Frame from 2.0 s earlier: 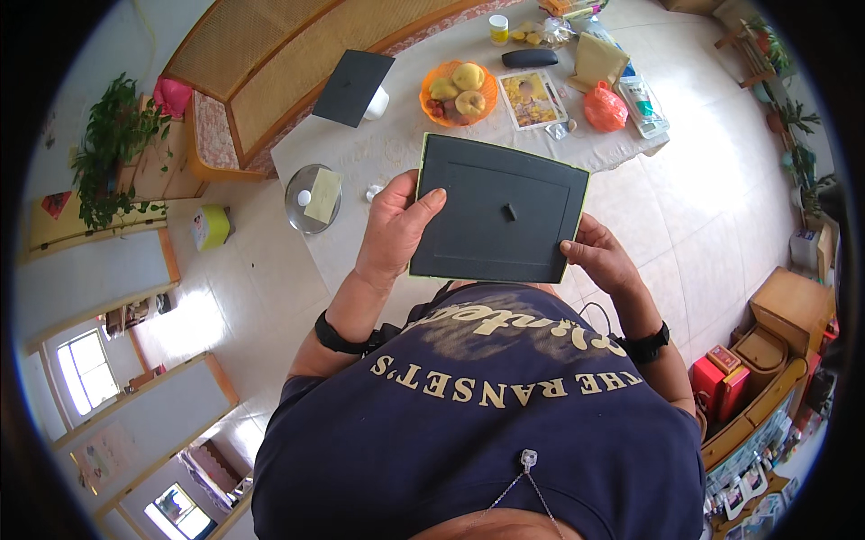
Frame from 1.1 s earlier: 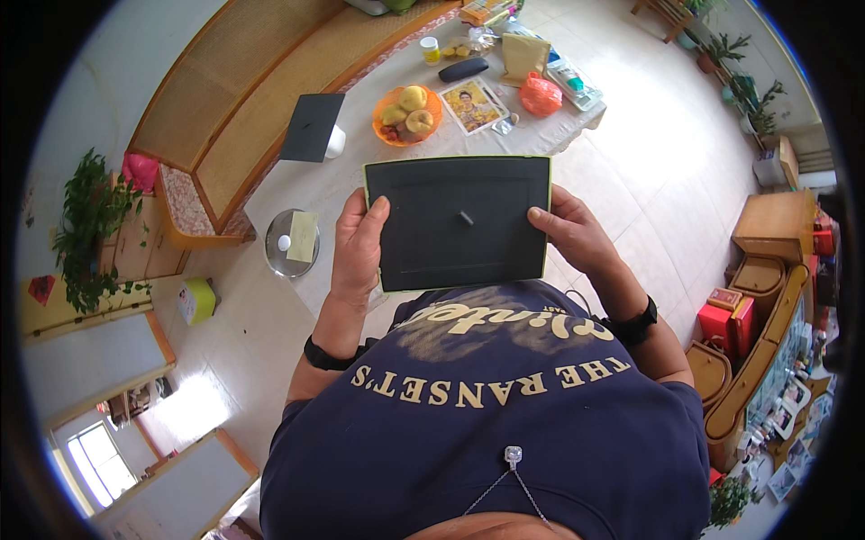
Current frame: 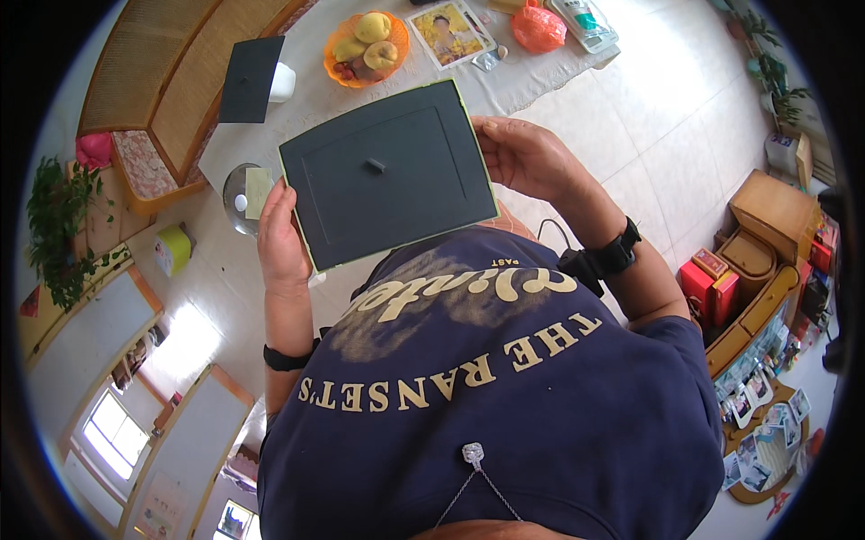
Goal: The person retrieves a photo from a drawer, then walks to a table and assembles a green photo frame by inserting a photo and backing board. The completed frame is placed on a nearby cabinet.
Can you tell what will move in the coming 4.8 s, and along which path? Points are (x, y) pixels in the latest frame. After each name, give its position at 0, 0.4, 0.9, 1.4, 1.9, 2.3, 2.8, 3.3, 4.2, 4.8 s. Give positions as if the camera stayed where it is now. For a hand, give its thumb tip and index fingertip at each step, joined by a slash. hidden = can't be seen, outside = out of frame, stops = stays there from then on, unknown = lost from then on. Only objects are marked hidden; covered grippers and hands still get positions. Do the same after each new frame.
green photo frame: (387, 173) (385, 169) (391, 157) (396, 174) (419, 235) (506, 262) (621, 330) (684, 339) (742, 340) (711, 372)
left hand: (286, 191)/(299, 166) (285, 184)/(297, 165) (303, 201)/(321, 169) (313, 232)/(322, 194) (339, 261)/(351, 229) (436, 270)/(454, 240) (594, 292)/(598, 296) (660, 309)/(655, 297) (731, 319)/(731, 321) (735, 341)/(727, 344)
right hand: (492, 120)/(452, 129) (475, 156)/(447, 129) (490, 146)/(471, 118) (499, 172)/(482, 129) (498, 249)/(498, 197) (570, 292)/(569, 248) (638, 352)/(649, 349) (677, 379)/(680, 365) (711, 361)/(713, 349) (700, 410)/(702, 398)

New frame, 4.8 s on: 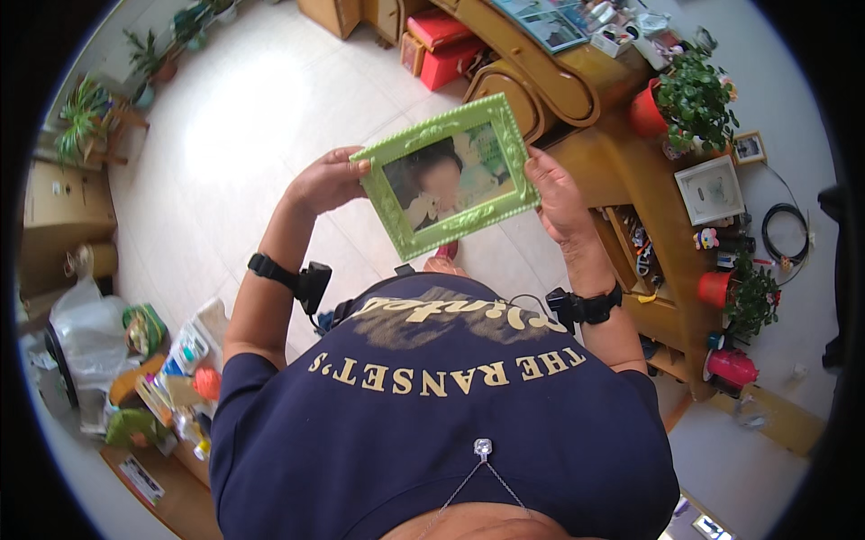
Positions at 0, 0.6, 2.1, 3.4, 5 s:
green photo frame: (445, 175) (529, 118) (776, 188) (702, 88) (701, 95)
left hand: (366, 157)/(387, 158) (478, 69)/(488, 82) (541, 106)/(534, 113) (536, 141)/(517, 148) (548, 154)/(533, 162)
right hand: (537, 159)/(519, 146) (572, 142)/(563, 136) (772, 218)/(771, 216) (710, 109)/(707, 111) (712, 119)/(711, 124)

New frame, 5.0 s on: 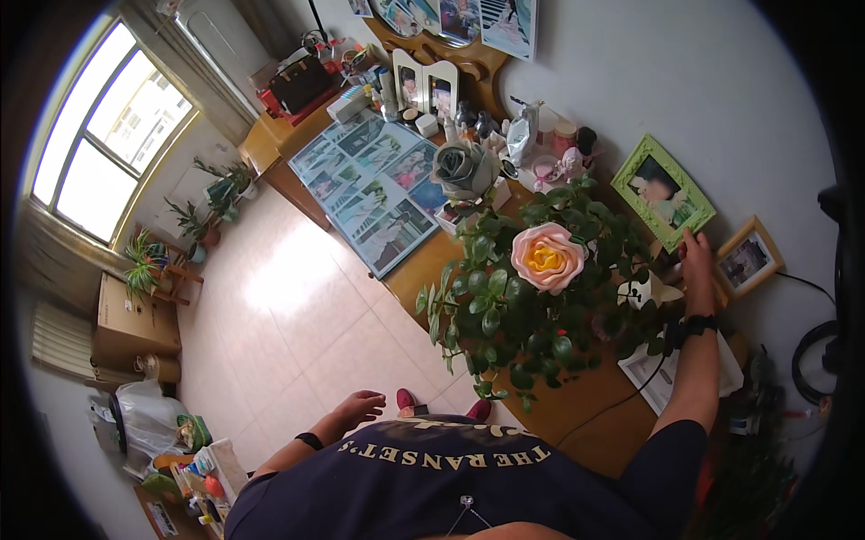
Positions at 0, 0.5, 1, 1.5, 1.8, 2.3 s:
green photo frame: (661, 192) (656, 193) (648, 189) (639, 185) stops
right hand: (687, 226)/(688, 234) (682, 226)/(682, 232) (669, 220)/(667, 221) (660, 213)/(657, 217) (659, 215)/(657, 218) (653, 211)/(652, 217)

